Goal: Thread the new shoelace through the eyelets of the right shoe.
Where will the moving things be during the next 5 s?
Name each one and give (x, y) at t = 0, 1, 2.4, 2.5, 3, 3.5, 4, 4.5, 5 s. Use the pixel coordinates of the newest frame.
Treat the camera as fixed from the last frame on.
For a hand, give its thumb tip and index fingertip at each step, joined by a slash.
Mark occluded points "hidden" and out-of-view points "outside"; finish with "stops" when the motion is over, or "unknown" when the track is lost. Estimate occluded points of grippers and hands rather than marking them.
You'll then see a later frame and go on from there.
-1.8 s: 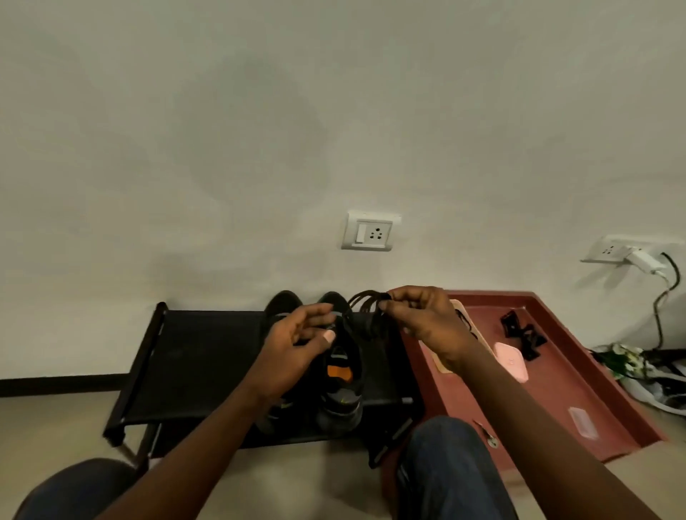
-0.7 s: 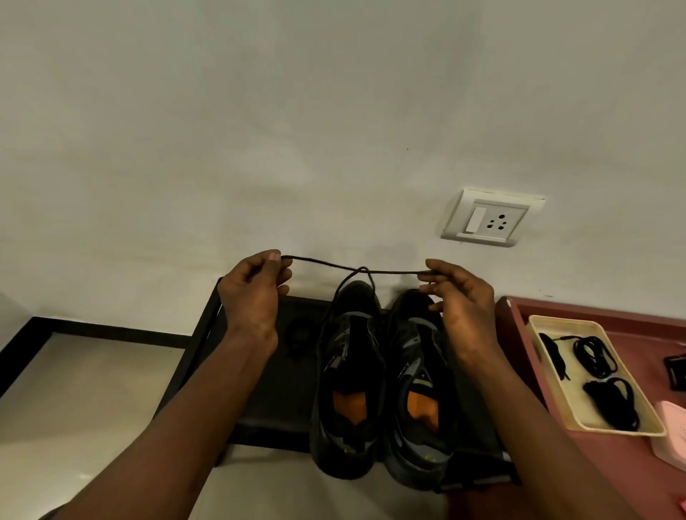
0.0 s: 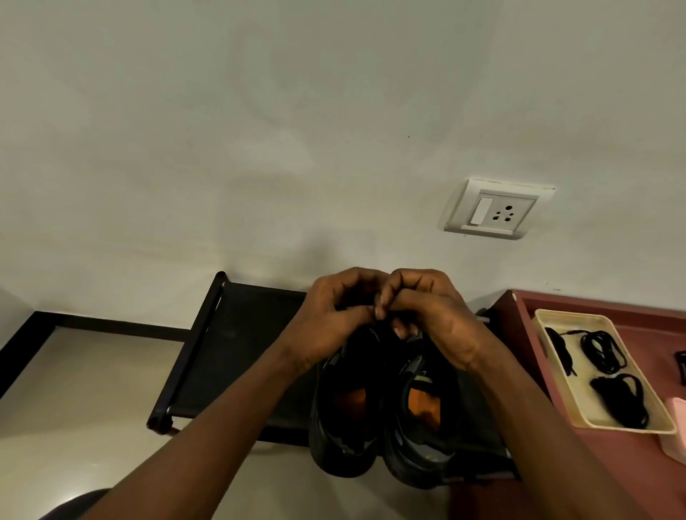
black shoelace: (375, 319) (340, 273) (387, 292) (386, 284) (381, 289) (379, 284) (379, 286) (375, 284) (382, 287)
left hand: (375, 309)/(385, 281) (321, 267)/(325, 258) (303, 257)/(295, 251) (323, 276)/(311, 258) (357, 316)/(358, 308) (360, 319)/(360, 308) (362, 321)/(362, 308) (361, 325)/(363, 313) (368, 324)/(367, 314)
right hand: (393, 298)/(383, 303) (428, 288)/(412, 286) (405, 304)/(404, 295) (396, 300)/(398, 289) (383, 311)/(387, 296) (382, 309)/(389, 294) (383, 311)/(386, 296) stops

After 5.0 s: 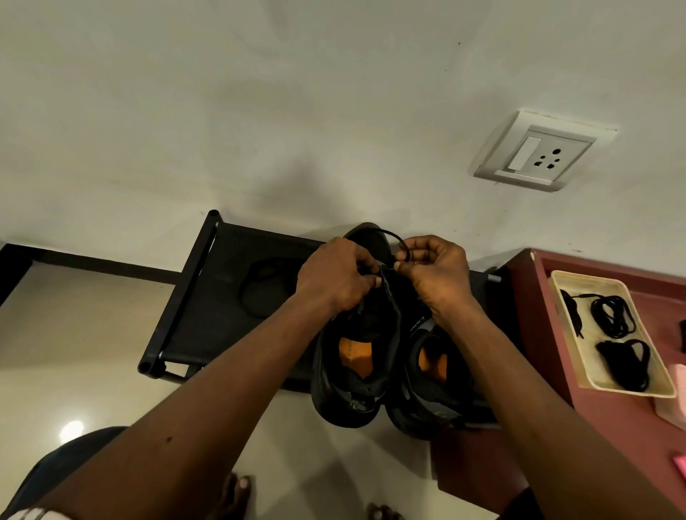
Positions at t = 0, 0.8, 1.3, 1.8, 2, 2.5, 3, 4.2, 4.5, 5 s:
black shoelace: (397, 237) (394, 239) (397, 241) (396, 241) (395, 241) (371, 261) (350, 229) (341, 258) (365, 241) (386, 218)
left hand: (379, 275)/(378, 265) (379, 277)/(381, 264) (374, 270)/(376, 262) (383, 269)/(374, 260) (374, 265)/(368, 260) (349, 251)/(350, 254) (300, 197)/(311, 194) (332, 269)/(334, 250) (353, 247)/(368, 251) (300, 195)/(305, 199)
right hand: (398, 267)/(401, 249) (388, 270)/(394, 252) (379, 263)/(396, 252) (375, 265)/(391, 250) (373, 271)/(395, 246) (380, 274)/(393, 252) (387, 274)/(398, 262) (393, 251)/(394, 220) (369, 255)/(365, 228) (467, 239)/(453, 234)

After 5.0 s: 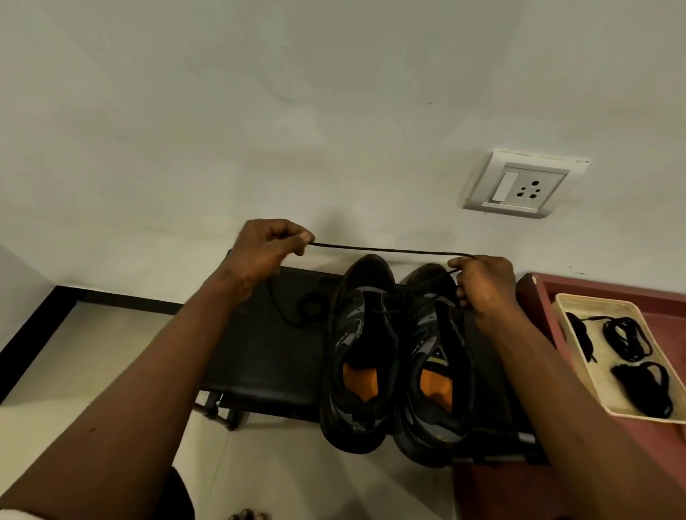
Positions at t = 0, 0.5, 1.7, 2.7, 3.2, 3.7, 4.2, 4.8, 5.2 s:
black shoelace: (384, 250) (377, 267) (390, 250) (397, 268) (393, 267) (392, 268) (390, 268) (387, 268) (401, 269)
left hand: (305, 233)/(309, 237) (369, 266)/(373, 261) (349, 253)/(358, 250) (342, 288)/(342, 285) (346, 291)/(354, 290) (353, 291)/(354, 286) (352, 293)/(350, 288) (366, 335)/(363, 306) (372, 336)/(362, 301)
right hand: (463, 266)/(449, 262) (377, 270)/(368, 261) (427, 246)/(419, 247) (375, 296)/(374, 292) (368, 297)/(367, 286) (365, 300)/(365, 286) (363, 298)/(360, 297) (368, 296)/(366, 301) (393, 298)/(388, 306)

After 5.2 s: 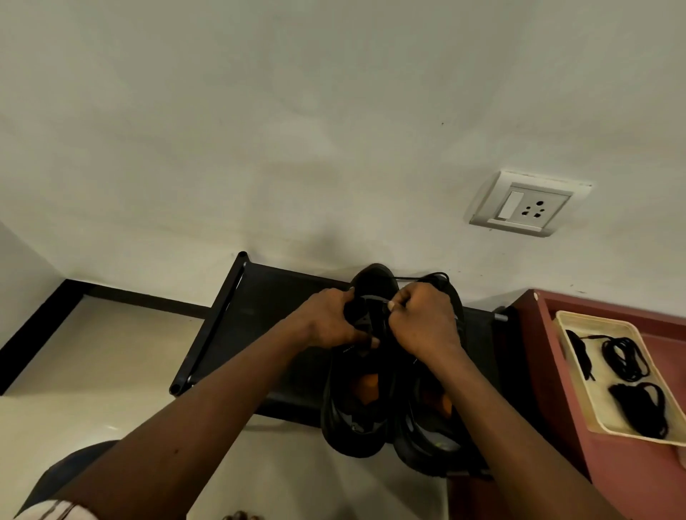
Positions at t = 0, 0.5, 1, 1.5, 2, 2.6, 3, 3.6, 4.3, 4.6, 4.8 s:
black shoelace: (407, 279) (437, 289) (403, 319) (380, 300) (395, 292) (398, 287) (401, 288) (397, 291) (408, 284) (415, 297) (426, 302)
left hand: (376, 343)/(367, 309) (376, 346)/(361, 317) (389, 316)/(406, 303) (368, 288)/(377, 280) (385, 291)/(393, 281) (391, 289)/(397, 283) (397, 288)/(399, 286) (398, 287)/(401, 287) (430, 385)/(363, 318) (417, 381)/(351, 318) (414, 377)/(351, 319)
right hand: (398, 306)/(393, 314) (459, 295)/(457, 307) (399, 318)/(397, 329) (403, 324)/(397, 288) (398, 294)/(401, 283) (397, 294)/(396, 282) (401, 287)/(401, 283) (399, 289)/(399, 285) (420, 258)/(418, 261) (440, 237)/(440, 244) (450, 210)/(453, 221)

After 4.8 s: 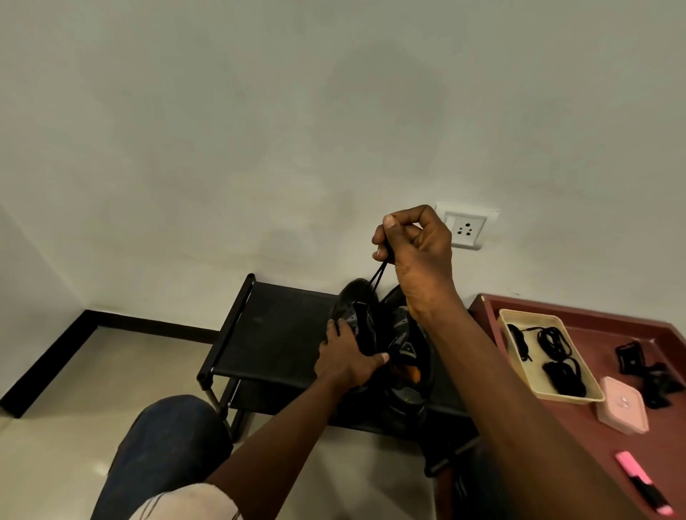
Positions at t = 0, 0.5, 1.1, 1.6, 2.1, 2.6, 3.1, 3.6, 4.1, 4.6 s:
black shoelace: (379, 273) (393, 252) (387, 202) (375, 264) (371, 261) (371, 221) (371, 202) (377, 190) (386, 156) (389, 127)
left hand: (388, 355)/(339, 317) (386, 351)/(339, 319) (369, 267)/(375, 281) (360, 250)/(366, 267) (359, 237)/(369, 253) (363, 171)/(376, 189) (362, 150)/(378, 166) (379, 131)/(378, 147) (403, 52)/(414, 80) outside
right hand: (388, 219)/(390, 225) (422, 135)/(420, 140) (424, 109)/(423, 117) (336, 316)/(381, 299) (329, 331)/(393, 305) (331, 333)/(395, 304) (331, 334)/(388, 306) (359, 213)/(363, 217) (388, 122)/(403, 118) (403, 93)/(397, 87)

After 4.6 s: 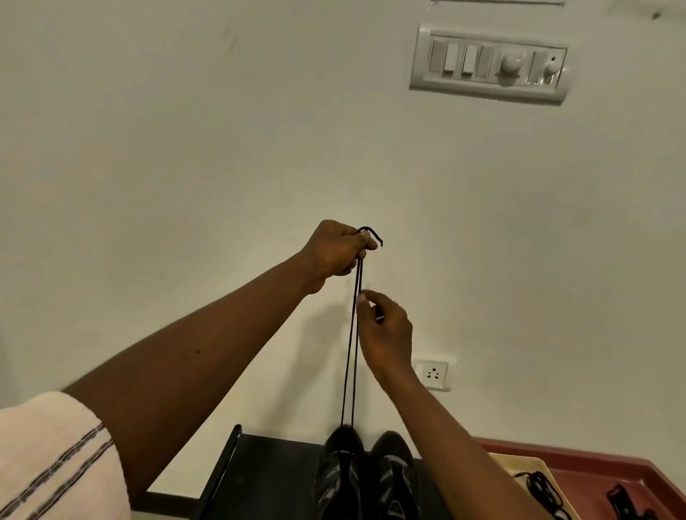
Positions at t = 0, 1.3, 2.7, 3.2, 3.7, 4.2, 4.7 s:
black shoelace: (355, 316) (364, 295) (348, 462) (356, 460) stops
black sneaker with orange insole: (341, 485) (341, 485) (335, 508) stops
left hand: (365, 231)/(373, 248) (355, 174)/(357, 205) (334, 461)/(341, 457) (346, 462)/(350, 460) (349, 459)/(353, 462) (351, 466)/(355, 469) (344, 465)/(352, 461)
right hand: (362, 295)/(359, 289) (396, 173)/(395, 177) (357, 464)/(354, 448) (363, 466)/(360, 457) stops

